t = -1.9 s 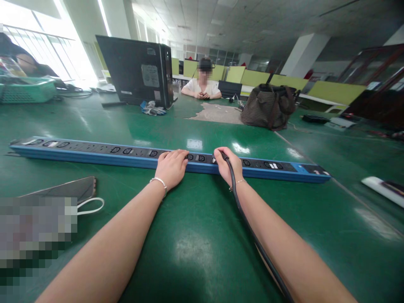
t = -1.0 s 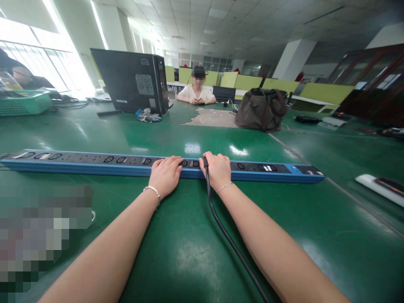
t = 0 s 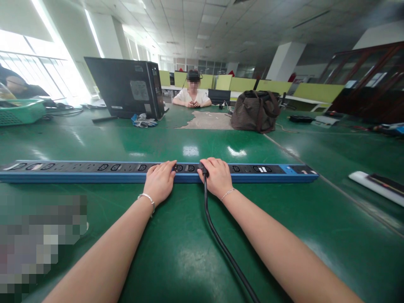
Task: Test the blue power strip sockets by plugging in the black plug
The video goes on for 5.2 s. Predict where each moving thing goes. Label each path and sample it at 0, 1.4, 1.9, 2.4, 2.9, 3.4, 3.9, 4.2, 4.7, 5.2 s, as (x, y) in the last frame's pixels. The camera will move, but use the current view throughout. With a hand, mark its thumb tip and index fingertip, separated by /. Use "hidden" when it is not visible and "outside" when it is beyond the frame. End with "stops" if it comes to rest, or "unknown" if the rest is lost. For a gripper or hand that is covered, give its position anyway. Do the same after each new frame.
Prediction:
black power plug with cable: (204, 170) (205, 169) (204, 167) (205, 167) (194, 168) (191, 177) (156, 162) (162, 163) (165, 167) (166, 167)
left hand: (174, 171)/(177, 162) (171, 170)/(175, 162) (165, 166)/(168, 158) (164, 165)/(168, 158) (179, 173)/(178, 159) (189, 181)/(192, 170) (156, 160)/(153, 155) (164, 162)/(161, 157) (170, 169)/(169, 165) (170, 170)/(169, 165)
right hand: (199, 170)/(200, 164) (201, 170)/(201, 161) (201, 168)/(201, 162) (201, 167)/(201, 162) (194, 171)/(194, 160) (184, 179)/(187, 168) (203, 170)/(201, 158) (203, 170)/(200, 159) (203, 171)/(199, 162) (203, 172)/(198, 166)

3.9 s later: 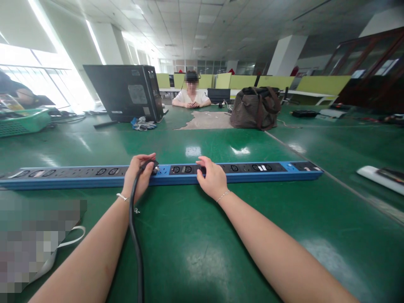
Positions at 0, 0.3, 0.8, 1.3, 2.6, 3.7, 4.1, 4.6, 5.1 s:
black power plug with cable: (152, 165) (158, 166) (161, 169) (162, 169) (160, 171) (160, 170) (148, 159) (185, 164) (194, 163)
left hand: (151, 162)/(149, 158) (160, 165)/(157, 159) (166, 171)/(165, 167) (166, 172)/(166, 167) (165, 172)/(164, 166) (164, 172)/(163, 166) (151, 162)/(145, 156) (187, 168)/(183, 159) (197, 166)/(193, 159)
right hand: (200, 171)/(198, 159) (200, 171)/(197, 160) (200, 172)/(196, 163) (200, 172)/(195, 167) (200, 172)/(194, 172) (199, 172)/(194, 172) (202, 170)/(195, 170) (229, 165)/(225, 164) (227, 166)/(223, 165)

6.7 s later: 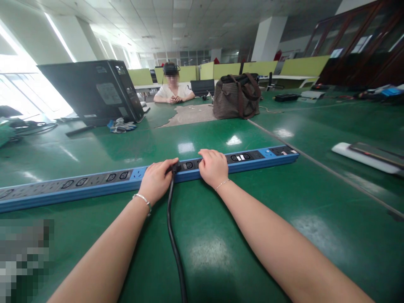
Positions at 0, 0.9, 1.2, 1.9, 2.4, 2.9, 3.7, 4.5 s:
right hand: (202, 161)/(196, 155) (173, 175)/(166, 169) (173, 176)/(166, 169) (176, 173)/(168, 166) (160, 185)/(157, 185) (150, 201)/(152, 197) (177, 173)/(169, 165) (180, 169)/(169, 164)

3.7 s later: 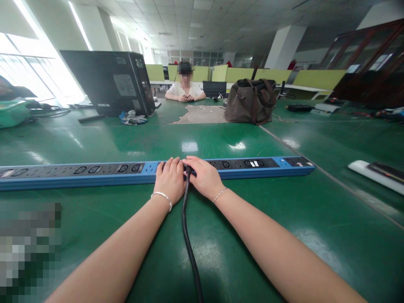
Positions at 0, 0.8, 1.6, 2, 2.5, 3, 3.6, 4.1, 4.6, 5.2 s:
black power plug with cable: (188, 169) (188, 168) (215, 145) (241, 154) (240, 159) (239, 162) (240, 163) (240, 163) (240, 162) (265, 154)
right hand: (189, 172)/(181, 162) (192, 168)/(182, 162) (215, 144)/(215, 136) (242, 156)/(239, 148) (243, 161)/(236, 153) (240, 165)/(234, 156) (240, 167)/(234, 157) (239, 167)/(235, 157) (243, 163)/(239, 154) (271, 155)/(268, 148)

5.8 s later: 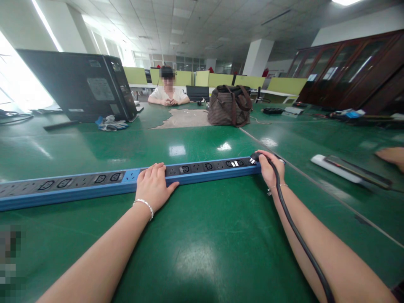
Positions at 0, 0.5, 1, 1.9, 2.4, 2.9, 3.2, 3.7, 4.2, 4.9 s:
black power plug with cable: (256, 157) (253, 156) (251, 156) (251, 157) (253, 160) (252, 160) (252, 160) (271, 153) (263, 156) (260, 158)
right hand: (261, 155)/(257, 152) (256, 156)/(253, 151) (253, 157)/(250, 152) (253, 157)/(251, 151) (253, 161)/(249, 155) (253, 162)/(250, 155) (251, 161)/(251, 155) (276, 152)/(269, 152) (264, 155)/(259, 156) (260, 160)/(259, 156)

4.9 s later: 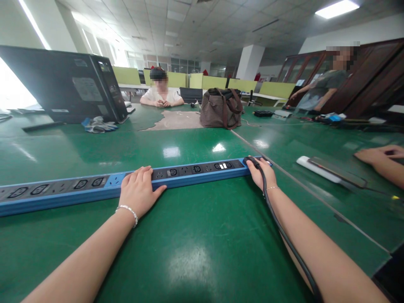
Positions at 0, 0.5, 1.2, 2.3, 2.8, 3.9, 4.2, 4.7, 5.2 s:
black power plug with cable: (248, 160) (248, 161) (249, 160) (248, 159) (255, 155) (240, 158) stops
left hand: (163, 184)/(152, 170) (163, 184)/(153, 171) (157, 190)/(154, 172) (154, 185)/(153, 171) stops
right hand: (248, 162)/(247, 158) (248, 161)/(247, 159) (248, 159)/(246, 157) (247, 158)/(245, 157) (258, 154)/(253, 153) (239, 157)/(237, 156) (238, 159)/(236, 155) stops

